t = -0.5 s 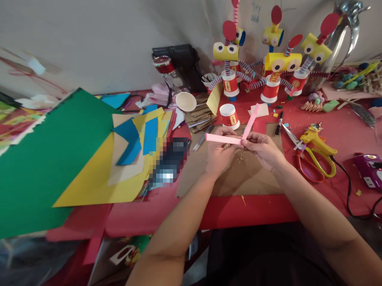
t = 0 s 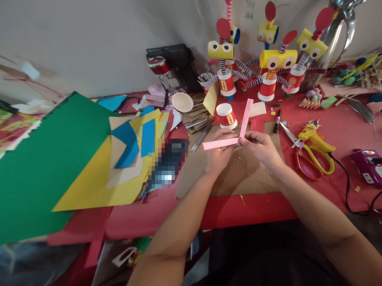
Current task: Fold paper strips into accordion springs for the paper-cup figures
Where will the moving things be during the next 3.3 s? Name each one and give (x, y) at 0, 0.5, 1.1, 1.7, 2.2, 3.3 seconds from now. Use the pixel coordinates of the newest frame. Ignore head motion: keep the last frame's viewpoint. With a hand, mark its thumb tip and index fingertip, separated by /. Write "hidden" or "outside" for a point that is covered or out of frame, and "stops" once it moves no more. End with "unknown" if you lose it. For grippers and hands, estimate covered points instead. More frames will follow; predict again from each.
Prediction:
left hand: (241, 141)/(242, 138) (241, 139)/(239, 138) (237, 139)/(235, 137) (240, 139)/(238, 137) (236, 134)/(235, 134) (239, 139)/(237, 135)

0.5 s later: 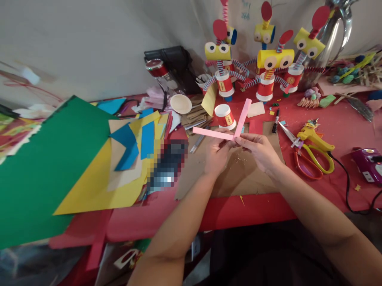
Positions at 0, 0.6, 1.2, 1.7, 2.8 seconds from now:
right hand: (232, 138)/(231, 142) (233, 138)/(236, 143) (232, 142)/(236, 141) (230, 144)/(230, 142) (237, 136)/(239, 137)

